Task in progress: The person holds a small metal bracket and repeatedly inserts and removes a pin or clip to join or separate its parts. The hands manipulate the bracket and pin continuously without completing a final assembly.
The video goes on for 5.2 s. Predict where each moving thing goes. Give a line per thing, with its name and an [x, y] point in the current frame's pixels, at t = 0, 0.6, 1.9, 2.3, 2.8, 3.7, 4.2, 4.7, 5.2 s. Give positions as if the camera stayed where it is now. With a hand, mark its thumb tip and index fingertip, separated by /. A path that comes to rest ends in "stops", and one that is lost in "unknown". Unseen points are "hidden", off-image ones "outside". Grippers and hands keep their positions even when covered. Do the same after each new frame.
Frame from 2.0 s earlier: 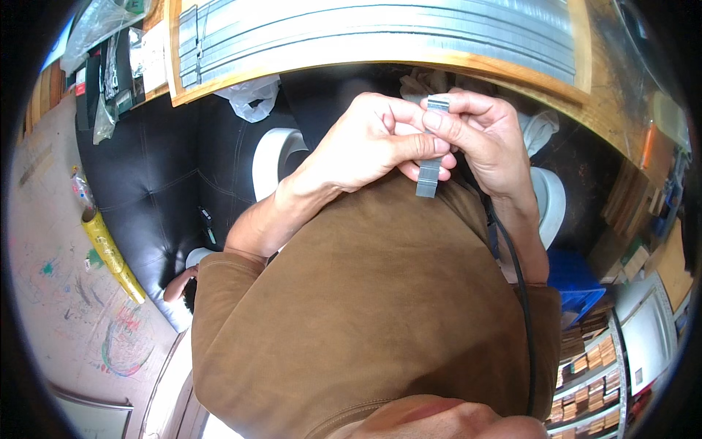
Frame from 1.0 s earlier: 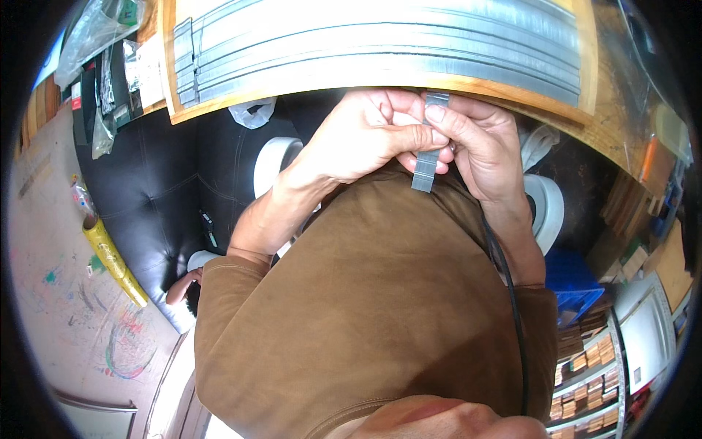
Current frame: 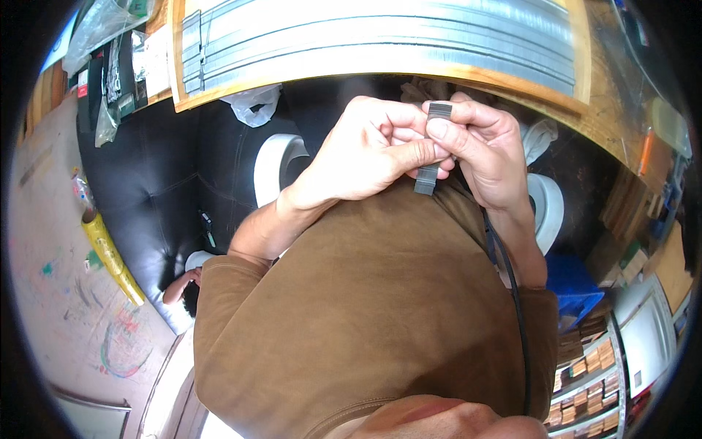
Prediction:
grey ribbed metal strip: [432, 148] [432, 158] [429, 157] [427, 155] [430, 155] [432, 155] [432, 162] stops
thin metal pin: hidden hidden hidden [438, 168] [444, 162] [455, 161] hidden hidden hidden
left hand: [446, 148]/[452, 142] [446, 158]/[452, 155] [445, 158]/[450, 154] [443, 156]/[449, 151] [445, 155]/[448, 150] [447, 152]/[452, 151] [445, 161]/[450, 158] stops
right hand: [438, 123]/[424, 116] [436, 131]/[425, 128] [446, 129]/[448, 111] [450, 128]/[446, 114] [456, 125]/[449, 121] [465, 132]/[460, 124] [447, 136]/[442, 121] [440, 134]/[434, 119] [442, 133]/[435, 119]

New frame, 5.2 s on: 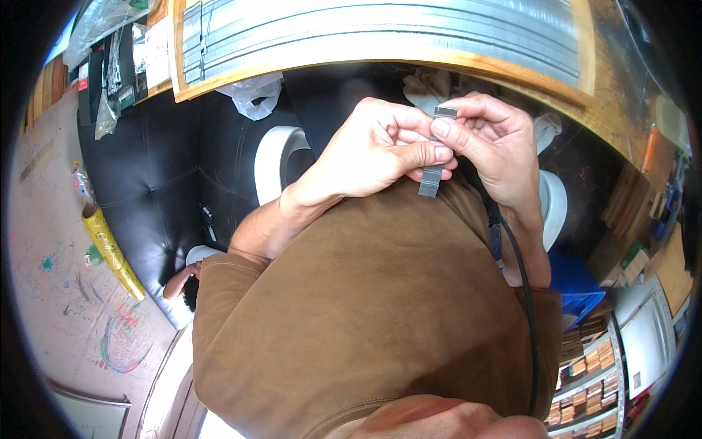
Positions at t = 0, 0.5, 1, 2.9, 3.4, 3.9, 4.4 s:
grey ribbed metal strip: [437, 151] [441, 151] [440, 155] [443, 122] [447, 123] [443, 135] [437, 123]
left hand: [449, 151]/[455, 146] [449, 150]/[453, 150] [448, 156]/[449, 157] [456, 119]/[462, 118] [461, 116]/[469, 115] [459, 133]/[460, 132] [449, 114]/[456, 117]
right hand: [445, 124]/[438, 109] [449, 122]/[443, 108] [447, 122]/[439, 117] [452, 96]/[436, 92] [453, 91]/[439, 86] [444, 96]/[432, 85] [447, 93]/[437, 93]

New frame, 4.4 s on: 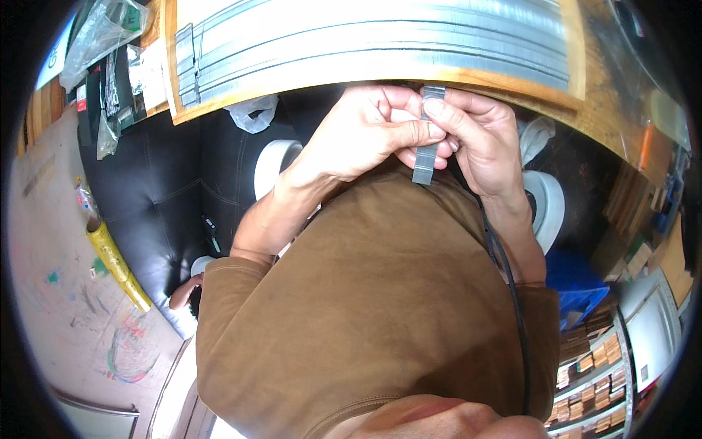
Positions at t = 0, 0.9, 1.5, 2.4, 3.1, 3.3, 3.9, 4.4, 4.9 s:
grey ribbed metal strip: [428, 135] [426, 153] [426, 157] [427, 159] [428, 158] [429, 157] [430, 157] [568, 156] [456, 162]
thin metal pin: hidden hidden hidden hidden [423, 142] [422, 142] [423, 143] [408, 136] [433, 155]
left hand: [439, 127]/[447, 128] [439, 149]/[448, 142] [438, 154]/[447, 147] [440, 156]/[448, 148] [439, 158]/[447, 149] [438, 157]/[446, 146] [437, 157]/[444, 149] [421, 135]/[427, 124] [445, 160]/[454, 149]
right hand: [437, 105]/[427, 105] [431, 124]/[419, 116] [430, 131]/[422, 113] [434, 129]/[429, 109] [434, 126]/[427, 122] [435, 124]/[427, 119] [433, 127]/[425, 124] [608, 134]/[600, 122] [462, 131]/[455, 133]

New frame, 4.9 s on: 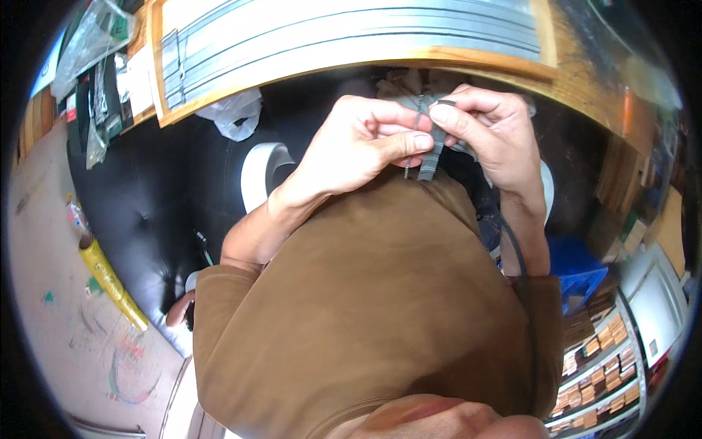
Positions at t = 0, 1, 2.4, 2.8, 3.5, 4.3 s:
grey ribbed metal strip: [437, 142] [418, 120] [407, 126] [407, 142] [409, 143] [405, 131]
left hand: [426, 141]/[435, 131] [427, 109]/[435, 108] [416, 118]/[422, 118] [418, 137]/[425, 134] [419, 139]/[430, 135] [414, 124]/[421, 118]
right hand: [439, 110]/[433, 114] [416, 86]/[404, 81] [408, 99]/[396, 93] [408, 116]/[395, 102] [408, 117]/[398, 99] [405, 103]/[395, 99]

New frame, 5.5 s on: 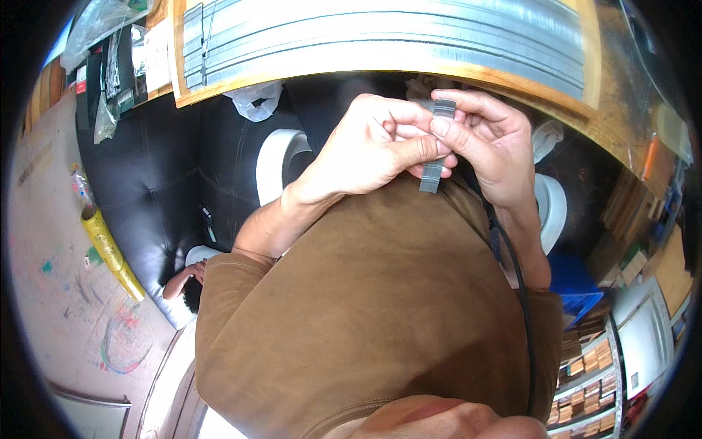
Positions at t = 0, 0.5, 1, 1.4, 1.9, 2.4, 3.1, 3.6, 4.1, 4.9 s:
grey ribbed metal strip: [437, 146] [438, 150] [439, 149] [445, 148] [444, 153] [590, 170] [449, 154] [447, 133] [453, 130] [447, 152]
left hand: [448, 141]/[455, 139] [450, 147]/[456, 141] [450, 147]/[457, 139] [453, 145]/[458, 140] [453, 154]/[456, 149] [440, 135]/[446, 124] [458, 155]/[462, 147] [460, 141]/[463, 136] [464, 127]/[472, 124] [457, 159]/[466, 146]
right hand: [440, 122]/[433, 98] [442, 124]/[437, 97] [445, 122]/[441, 100] [451, 119]/[446, 98] [452, 125]/[444, 120] [629, 147]/[621, 138] [457, 127]/[447, 125] [453, 106]/[442, 103] [454, 103]/[443, 97] [450, 129]/[439, 117]

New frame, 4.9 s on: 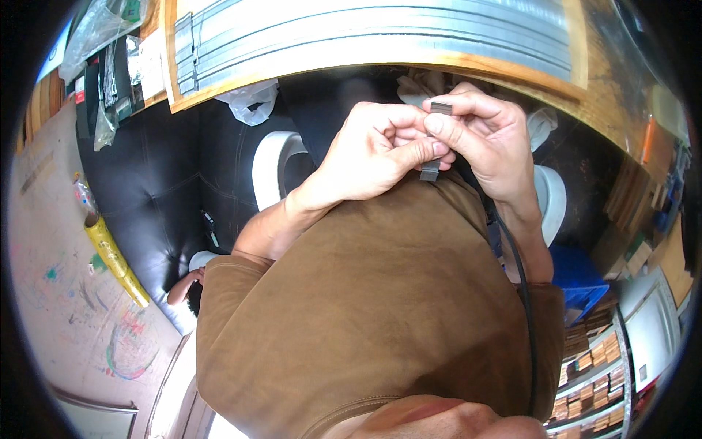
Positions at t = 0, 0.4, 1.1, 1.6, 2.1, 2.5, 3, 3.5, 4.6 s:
grey ribbed metal strip: [434, 143] [434, 144] [432, 150] [431, 147] [432, 144] [433, 144] [434, 144] [434, 144] [470, 141]
left hand: [444, 149]/[454, 136] [442, 149]/[454, 139] [442, 150]/[453, 144] [440, 148]/[452, 142] [442, 151]/[452, 138] [440, 147]/[451, 140] [439, 147]/[452, 138] [440, 146]/[451, 136] [435, 133]/[441, 122]
right hand: [435, 119]/[424, 108] [431, 122]/[424, 113] [431, 121]/[424, 115] [431, 121]/[424, 101] [433, 123]/[428, 101] [435, 119]/[430, 99] [437, 118]/[433, 101] [440, 117]/[435, 101] [491, 115]/[483, 109]

